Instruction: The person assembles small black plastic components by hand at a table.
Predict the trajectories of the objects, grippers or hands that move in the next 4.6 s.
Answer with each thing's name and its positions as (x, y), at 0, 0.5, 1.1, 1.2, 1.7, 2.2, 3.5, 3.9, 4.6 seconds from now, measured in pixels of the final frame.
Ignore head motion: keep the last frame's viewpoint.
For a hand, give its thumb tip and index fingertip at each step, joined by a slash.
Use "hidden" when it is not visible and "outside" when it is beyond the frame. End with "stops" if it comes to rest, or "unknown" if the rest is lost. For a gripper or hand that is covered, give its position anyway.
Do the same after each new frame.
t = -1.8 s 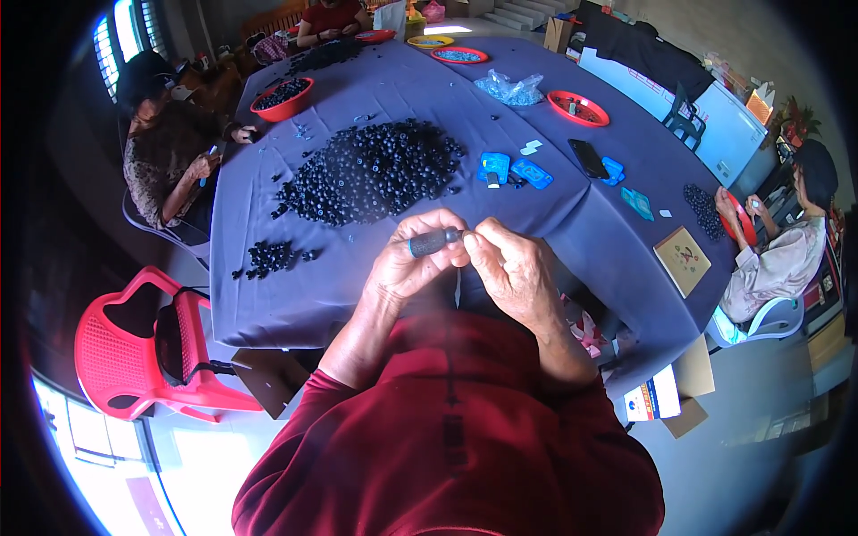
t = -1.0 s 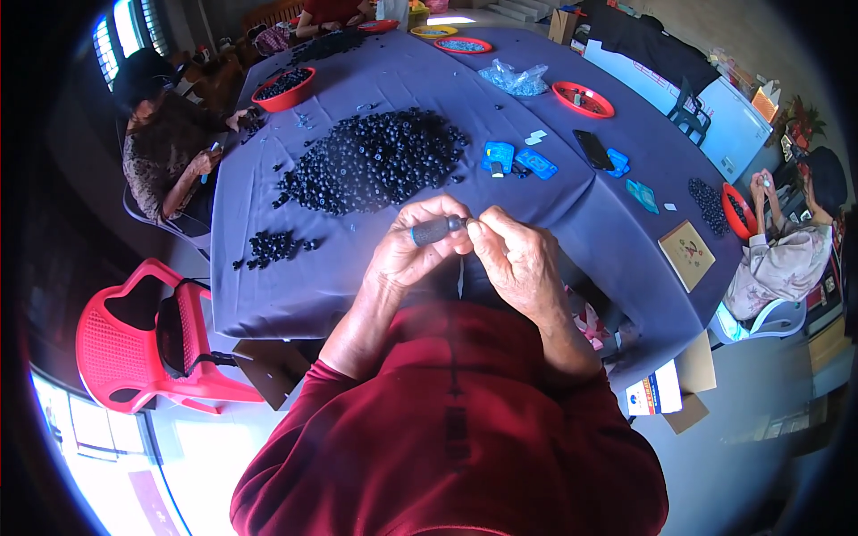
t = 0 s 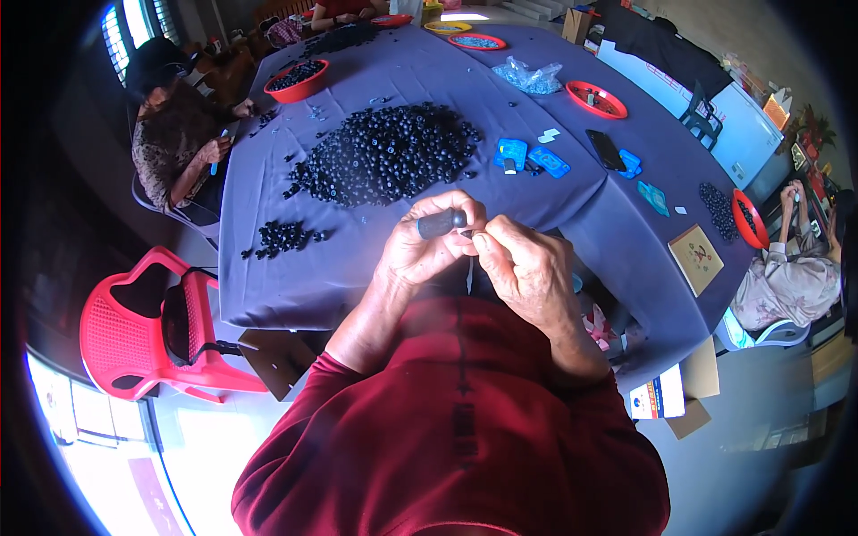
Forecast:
small trimming blade with white grip: (473, 232) (507, 222) (503, 224) (503, 225) (493, 213) (481, 218) (485, 213) (484, 218) (480, 222)
small black plastic cap: hidden hidden hidden hidden hidden hidden (443, 214) (465, 223) (463, 225)
left hand: (439, 217)/(469, 220) (448, 227)/(475, 223) (442, 229)/(471, 224) (446, 231)/(473, 225) (345, 227)/(347, 219) (335, 218)/(335, 210) (427, 213)/(453, 208) (442, 219)/(469, 214) (444, 222)/(468, 218)
right hand: (482, 234)/(495, 241) (484, 231)/(496, 224) (501, 232)/(497, 223) (501, 231)/(497, 222) (487, 215)/(488, 222) (475, 220)/(485, 228) (483, 218)/(488, 226) (489, 224)/(490, 230) (480, 228)/(495, 239)

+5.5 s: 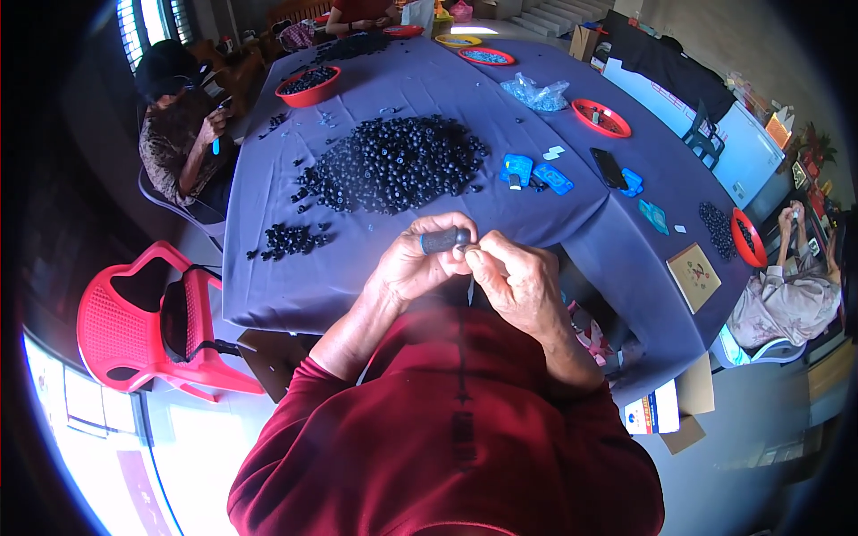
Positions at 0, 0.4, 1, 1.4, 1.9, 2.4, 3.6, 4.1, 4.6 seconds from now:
small trimming blade with white grip: (472, 248) (491, 240) (484, 235) stops
small black plastic cap: hidden hidden hidden hidden hidden (403, 207) (464, 238) stops
left hand: (449, 234)/(471, 234) (436, 237)/(456, 242) (327, 242)/(323, 230) (343, 212)/(354, 199) (344, 205)/(341, 194) (388, 199)/(409, 197) (439, 234)/(470, 236) (430, 239)/(468, 238) (429, 237)/(471, 233)
right hand: (474, 254)/(482, 259) (489, 243)/(490, 246) (479, 238)/(482, 243) unknown

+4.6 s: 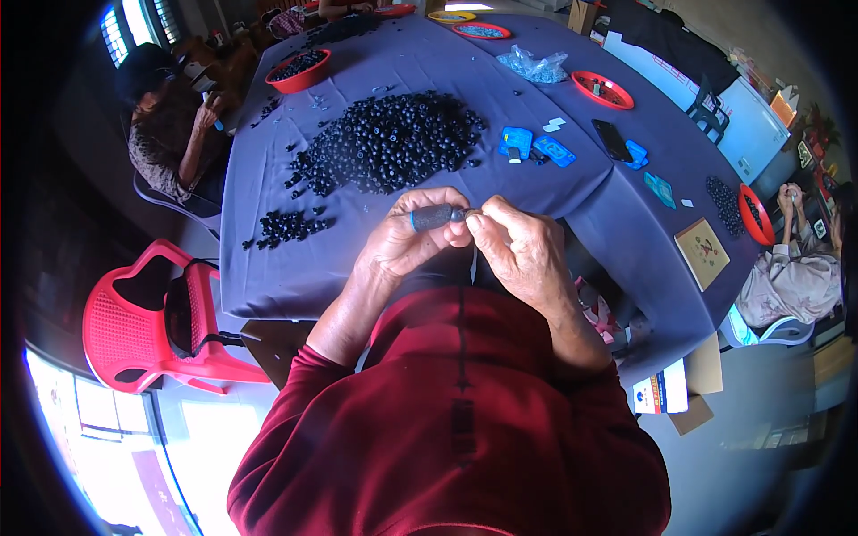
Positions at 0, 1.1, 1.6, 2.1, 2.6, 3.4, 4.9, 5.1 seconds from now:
small trimming blade with white grip: (475, 212) (467, 219) (479, 224) (462, 217) (459, 220) (459, 221) (471, 217) (472, 212)
small black plastic cap: (457, 214) (443, 214) (451, 232) hidden hidden hidden hidden hidden
left hand: (420, 216)/(467, 209) (422, 210)/(451, 217) (433, 227)/(459, 227) (347, 209)/(345, 203) (303, 196)/(304, 192) (358, 188)/(356, 181) (423, 207)/(446, 201) (417, 216)/(454, 207)
right hand: (474, 219)/(488, 228) (469, 225)/(474, 228) (452, 237)/(470, 231) (457, 222)/(465, 224) (454, 227)/(467, 230) (453, 227)/(466, 231) (472, 222)/(474, 228) (473, 219)/(476, 224)

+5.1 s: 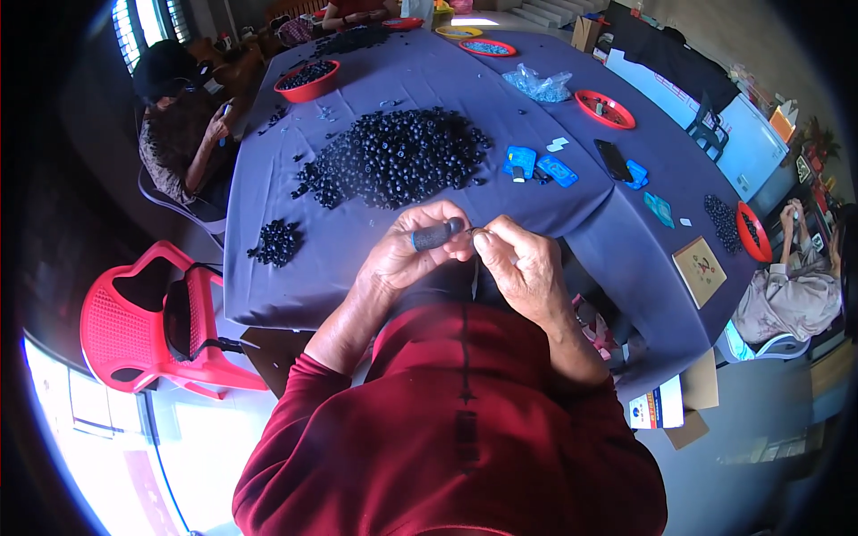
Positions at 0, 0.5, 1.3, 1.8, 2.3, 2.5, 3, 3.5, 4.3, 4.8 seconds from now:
small trimming blade with white grip: (479, 230) (473, 232) (476, 235) (459, 249) (461, 255) (462, 253) (467, 244) (466, 243) (456, 255) (451, 255)
small black plastic cap: (456, 225) (455, 233) (459, 235) (450, 236) (442, 243) (444, 244) (450, 244) (451, 242) (442, 240) hidden
left hand: (427, 234)/(462, 226) (434, 231)/(460, 236) (443, 236)/(466, 238) (436, 234)/(455, 241) (434, 243)/(451, 247) (445, 253)/(451, 249) (444, 254)/(454, 246) (449, 251)/(452, 248) (422, 238)/(451, 245) (329, 230)/(327, 229)
right hand: (480, 238)/(482, 242) (475, 238)/(477, 247) (478, 241)/(483, 248) (465, 254)/(474, 259) (467, 259)/(473, 261) (467, 257)/(472, 260) (465, 253)/(484, 262) (466, 251)/(483, 261) (463, 258)/(473, 262) (453, 261)/(465, 263)

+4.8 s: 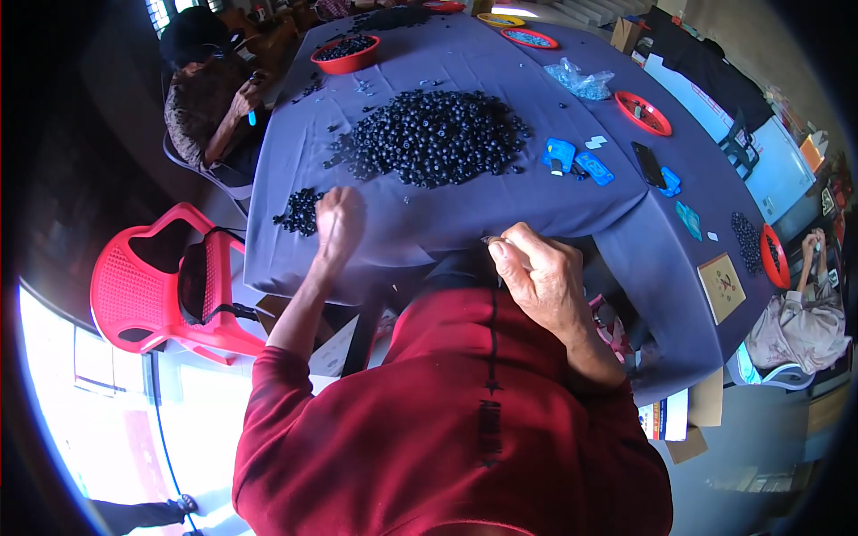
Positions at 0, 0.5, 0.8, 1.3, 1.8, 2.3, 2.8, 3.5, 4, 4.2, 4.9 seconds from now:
small trimming blade with white grip: (492, 240) (488, 239) (485, 238) (490, 232) (542, 211) (543, 209) (544, 209) (537, 221) (529, 230) (538, 220) (554, 223)
small black plastic cap: hidden hidden hidden hidden (499, 186) (525, 207) (526, 209) (524, 220) stops
left hand: (359, 202)/(358, 201) (323, 205)/(317, 196) (319, 158)/(315, 160) (321, 157)/(317, 154) (485, 181)/(509, 176) (511, 206)/(532, 207) (519, 221)/(530, 211) (517, 218)/(528, 224) (503, 212)/(529, 214) (508, 214)/(530, 215) (515, 221)/(532, 215)
right hand: (494, 246)/(505, 249) (492, 243)/(500, 247) (490, 244)/(499, 247) (493, 241)/(506, 244) (544, 215)/(546, 223) (548, 217)/(545, 225) (547, 216)/(545, 226) (537, 226)/(542, 236) (538, 233)/(539, 240) (546, 225)/(546, 233) (537, 225)/(546, 226)

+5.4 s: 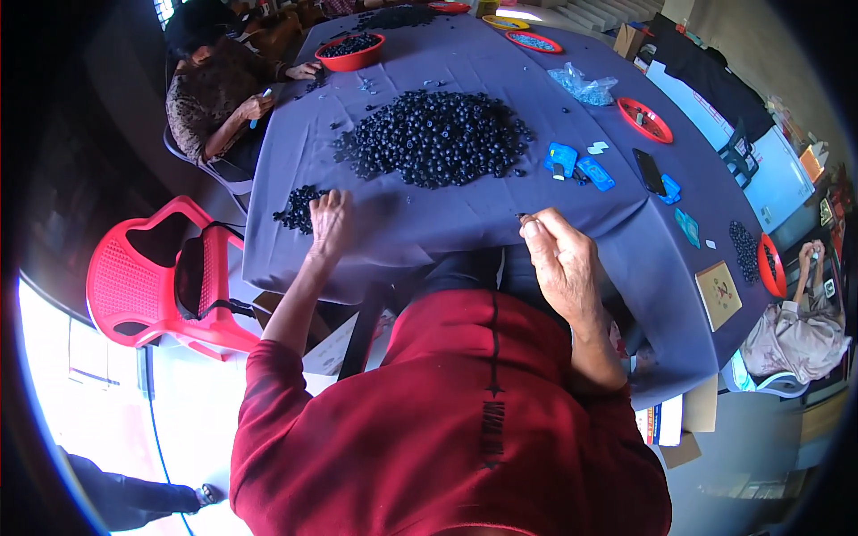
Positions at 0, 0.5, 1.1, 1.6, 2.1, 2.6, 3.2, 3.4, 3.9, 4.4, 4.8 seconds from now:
small trimming blade with white grip: (527, 218) (522, 223) (513, 223) (526, 216) (546, 211) (551, 208) (555, 206) (554, 211) (551, 214) (550, 217) (549, 222)
small black plastic cap: hidden hidden hidden (457, 153) (527, 205) (520, 190) (535, 204) (537, 211) (538, 215) stops
left hand: (347, 211)/(348, 201) (333, 170)/(333, 167) (333, 154)/(329, 152) (445, 145)/(459, 144) (511, 200)/(531, 201) (509, 187)/(530, 177) (519, 204)/(538, 205) (517, 211)/(544, 212) (517, 212)/(545, 211) (510, 214)/(546, 215) (521, 215)/(545, 217)
right hand: (532, 222)/(531, 232) (522, 227)/(526, 236) (517, 227)/(521, 236) (529, 221)/(530, 231) (546, 217)/(546, 226) (553, 214)/(553, 223) (559, 212)/(561, 225) (557, 215)/(561, 228) (556, 219)/(562, 232) (555, 222)/(560, 235) (549, 227)/(556, 237)

